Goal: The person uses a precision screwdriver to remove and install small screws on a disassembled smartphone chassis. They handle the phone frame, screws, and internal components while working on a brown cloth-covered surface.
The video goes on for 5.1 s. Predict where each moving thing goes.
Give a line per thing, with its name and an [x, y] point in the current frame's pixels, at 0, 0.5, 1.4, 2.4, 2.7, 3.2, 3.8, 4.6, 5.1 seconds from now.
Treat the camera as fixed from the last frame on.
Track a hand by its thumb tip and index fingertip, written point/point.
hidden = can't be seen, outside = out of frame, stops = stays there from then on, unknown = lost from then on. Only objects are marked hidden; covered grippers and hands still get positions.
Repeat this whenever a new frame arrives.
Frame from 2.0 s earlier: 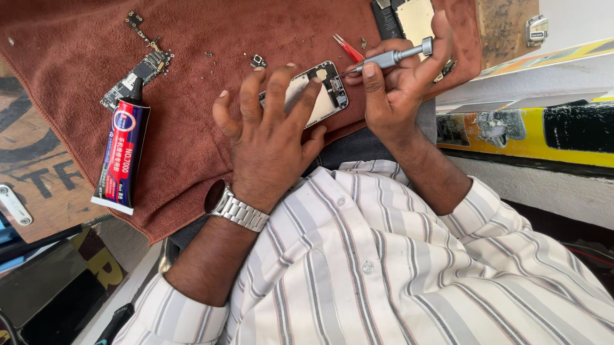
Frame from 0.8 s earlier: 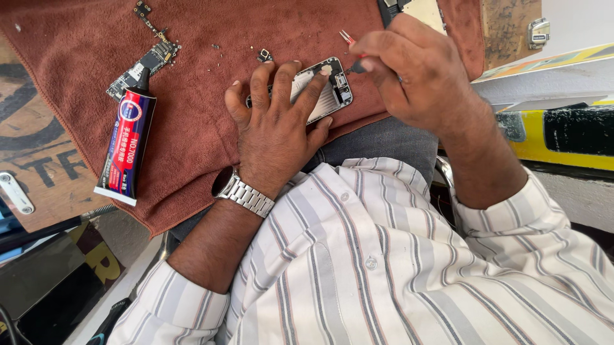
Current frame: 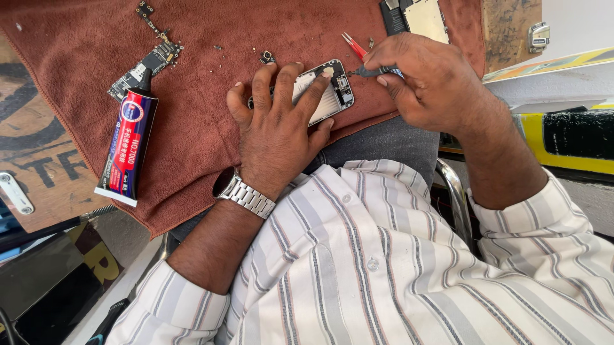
gray precision screwdriver: [378, 70] [374, 71] [372, 70] [367, 63] [368, 63] [371, 54] [372, 59] [373, 63] [370, 56]
left hand: [330, 126]/[324, 79] [329, 127]/[323, 80] [329, 126]/[323, 80] [329, 126]/[322, 80] [329, 125]/[322, 80] [329, 125]/[322, 80] [328, 125]/[323, 79] [311, 118]/[304, 81] [202, 82]/[199, 73]
right hand: [381, 77]/[377, 65] [383, 78]/[378, 77] [369, 75]/[361, 72] [363, 56]/[364, 50] [363, 55]/[361, 45] [365, 58]/[362, 40] [367, 54]/[369, 45] [361, 65]/[368, 54] [366, 63]/[367, 24]

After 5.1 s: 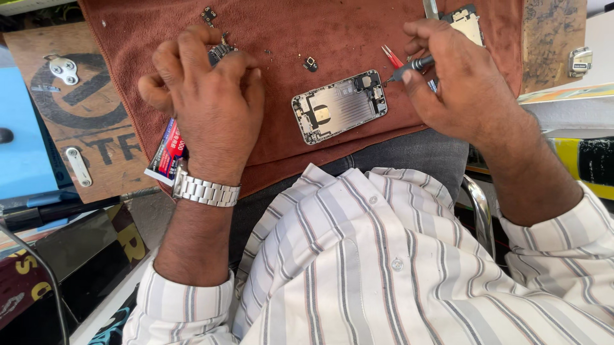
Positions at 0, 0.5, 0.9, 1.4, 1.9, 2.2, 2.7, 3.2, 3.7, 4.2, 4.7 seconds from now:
gray precision screwdriver: [413, 67] [413, 71] [416, 70] [429, 81] [428, 87] [425, 87] [418, 80] [418, 83] [405, 87] [395, 91] [403, 91]
left hand: [251, 80]/[249, 72] [264, 67]/[260, 69] [363, 89]/[354, 77] [379, 105]/[375, 97] [380, 108]/[375, 96] [378, 108]/[374, 95] [376, 119]/[376, 89] [376, 119]/[376, 93] [338, 92]/[344, 71] [245, 74]/[243, 69] [257, 63]/[251, 64]
right hand: [408, 74]/[413, 37] [399, 80]/[404, 49] [398, 75]/[406, 47] [414, 77]/[431, 55] [420, 83]/[431, 64] [418, 95]/[425, 64] [408, 85]/[417, 59] [402, 90]/[408, 65] [408, 94]/[407, 65] [394, 84]/[401, 66] [388, 91]/[396, 76]

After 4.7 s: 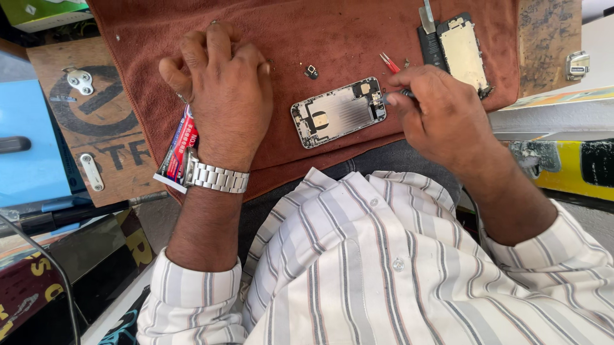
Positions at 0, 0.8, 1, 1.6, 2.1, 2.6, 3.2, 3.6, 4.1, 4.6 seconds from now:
gray precision screwdriver: [404, 93] [415, 87] [411, 91] [403, 90] [410, 89] [405, 91] [415, 82] [413, 81] [408, 72] [406, 81]
left hand: [262, 68]/[256, 69] [361, 102]/[359, 96] [361, 102]/[360, 97] [363, 96]/[363, 88] [364, 100]/[361, 91] [363, 100]/[362, 92] [363, 106]/[363, 99] [362, 103]/[364, 98] [364, 98]/[361, 89] [362, 103]/[367, 92]
right hand: [389, 93]/[397, 78] [401, 90]/[406, 58] [393, 93]/[401, 64] [394, 94]/[392, 74] [391, 79]/[404, 71] [388, 90]/[396, 71] [409, 75]/[419, 58] [407, 76]/[413, 58] [402, 79]/[402, 54] [396, 90]/[404, 70]

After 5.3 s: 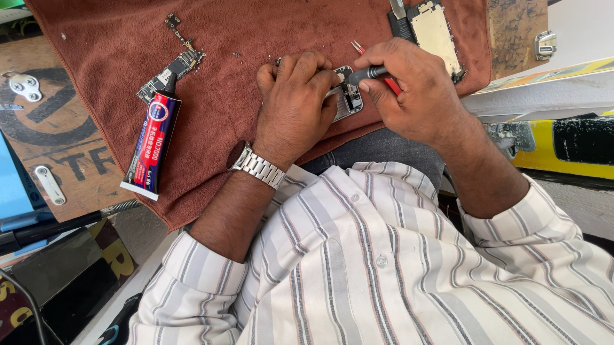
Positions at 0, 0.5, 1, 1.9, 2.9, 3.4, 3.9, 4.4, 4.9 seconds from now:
gray precision screwdriver: [369, 74] [359, 76] [362, 70] [354, 75] [355, 73] [355, 71] [359, 74] [358, 76] [364, 68]
left hand: [333, 100]/[337, 83] [314, 90]/[319, 76] [213, 70]/[210, 63] [231, 68]/[224, 65] [236, 67]/[229, 63] [231, 64]/[224, 62] [303, 77]/[292, 68] [318, 87]/[322, 80] [325, 82]/[318, 75]
right hand: [364, 85]/[363, 68] [356, 80]/[349, 52] [360, 75]/[354, 51] [351, 82]/[350, 50] [352, 72]/[349, 46] [346, 70]/[349, 44] [340, 78]/[353, 66] [353, 78]/[350, 59] [355, 77]/[356, 50]

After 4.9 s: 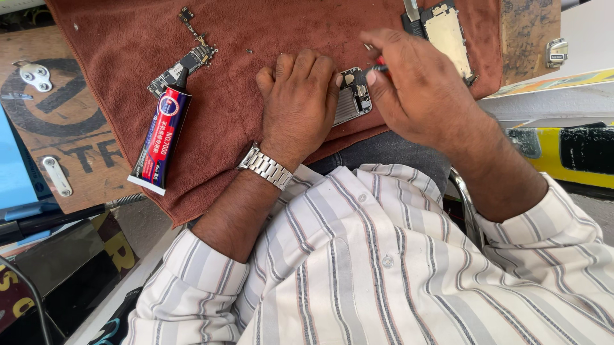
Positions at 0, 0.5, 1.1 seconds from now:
right hand: [370, 76]/[372, 49] [357, 71]/[368, 49] [358, 85]/[396, 40]

